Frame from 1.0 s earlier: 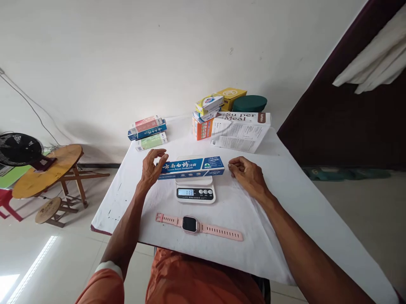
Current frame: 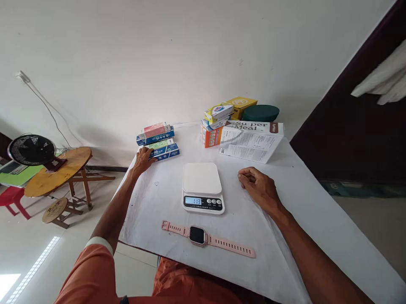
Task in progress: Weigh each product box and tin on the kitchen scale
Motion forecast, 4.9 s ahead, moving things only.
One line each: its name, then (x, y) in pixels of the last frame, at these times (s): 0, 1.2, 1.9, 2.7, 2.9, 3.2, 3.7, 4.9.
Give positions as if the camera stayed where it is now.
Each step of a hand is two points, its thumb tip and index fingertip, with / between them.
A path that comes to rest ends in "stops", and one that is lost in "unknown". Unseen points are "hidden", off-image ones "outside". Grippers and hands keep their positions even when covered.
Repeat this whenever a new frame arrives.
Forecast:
blue toothpaste box: (162, 153) (157, 138) (156, 143) stops
yellow and white soap box: (219, 111) (219, 111) (221, 109) (205, 177) (203, 178) (203, 178) (198, 173) (163, 132)
left hand: (156, 159)/(155, 151) (154, 145)/(153, 135) (226, 117)/(217, 106) (204, 187)/(205, 170) (200, 183)/(197, 163) (188, 171)/(185, 161) (198, 180)/(195, 166) (219, 124)/(211, 117)

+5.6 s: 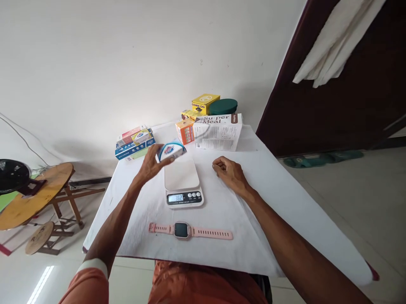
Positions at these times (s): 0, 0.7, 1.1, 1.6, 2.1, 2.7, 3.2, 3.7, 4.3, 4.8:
blue and white soap box: (171, 152) (181, 175) (180, 175) (144, 165) (124, 147) (123, 143) stops
white Super Meal box: (218, 132) (218, 132) (218, 132) (218, 132) (218, 132) (218, 132) (219, 131) (179, 136) (172, 162) (170, 162)
left hand: (172, 158)/(166, 148) (158, 166)/(154, 158) (180, 183)/(173, 163) (146, 171)/(140, 159) (127, 151)/(123, 143) (176, 137)/(171, 120) (216, 139)/(212, 120) (174, 146)/(163, 124) (168, 159)/(161, 143) (133, 161)/(144, 159)

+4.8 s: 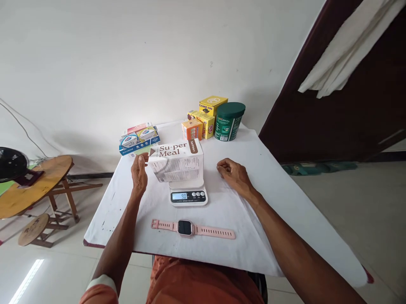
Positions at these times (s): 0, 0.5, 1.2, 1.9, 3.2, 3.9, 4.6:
white Super Meal box: (177, 160) (178, 161) (138, 151) (138, 148) stops
small orange box: (192, 129) (192, 129) (192, 129) (192, 129) (180, 140) (185, 166) (185, 166)
left hand: (141, 157)/(150, 156) (160, 168)/(154, 149) (131, 161)/(121, 151) (136, 160)/(120, 149) (181, 143)/(174, 130) (162, 155)/(163, 147) (157, 169)/(159, 165)

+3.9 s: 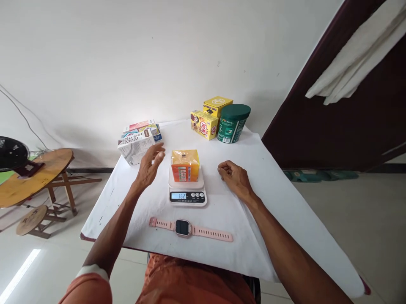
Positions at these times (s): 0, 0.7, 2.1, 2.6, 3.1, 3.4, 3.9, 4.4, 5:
small orange box: (185, 165) (185, 165) (173, 140) (167, 139) stops
long yellow snack box: (204, 124) (204, 124) (204, 124) (204, 124) (206, 124) (205, 128) (191, 142) (185, 168) (185, 167)
left hand: (163, 154)/(164, 146) (157, 168)/(159, 164) (176, 142)/(173, 132) (182, 137)/(179, 122) (197, 126)/(203, 112) (195, 127)/(198, 118) (182, 143)/(175, 135) (178, 171)/(175, 153) (150, 163)/(154, 160)

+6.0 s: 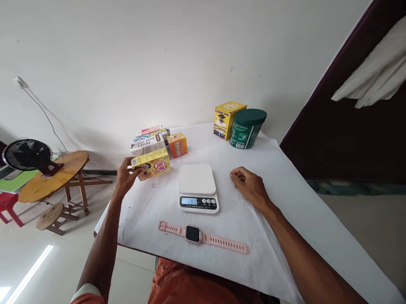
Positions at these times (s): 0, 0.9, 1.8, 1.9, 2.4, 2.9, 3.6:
green round tin: (247, 128) (247, 128) (255, 130) (252, 129) (196, 159) (193, 164) (193, 164)
left hand: (145, 167)/(138, 160) (232, 141)/(232, 119) (267, 125)/(253, 102) (260, 124)/(245, 100) (203, 160)/(193, 133) (188, 159)/(179, 144) (194, 184)/(171, 152)

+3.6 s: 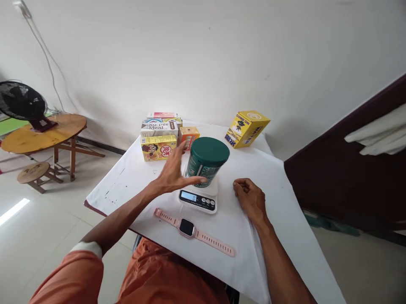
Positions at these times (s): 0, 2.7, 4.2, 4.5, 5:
yellow COME ON box: (246, 129) hidden (207, 162) stops
left hand: (205, 181)/(189, 142) (181, 170)/(182, 162) (184, 174)/(184, 159) (191, 172)/(189, 148) (213, 168)/(227, 132)

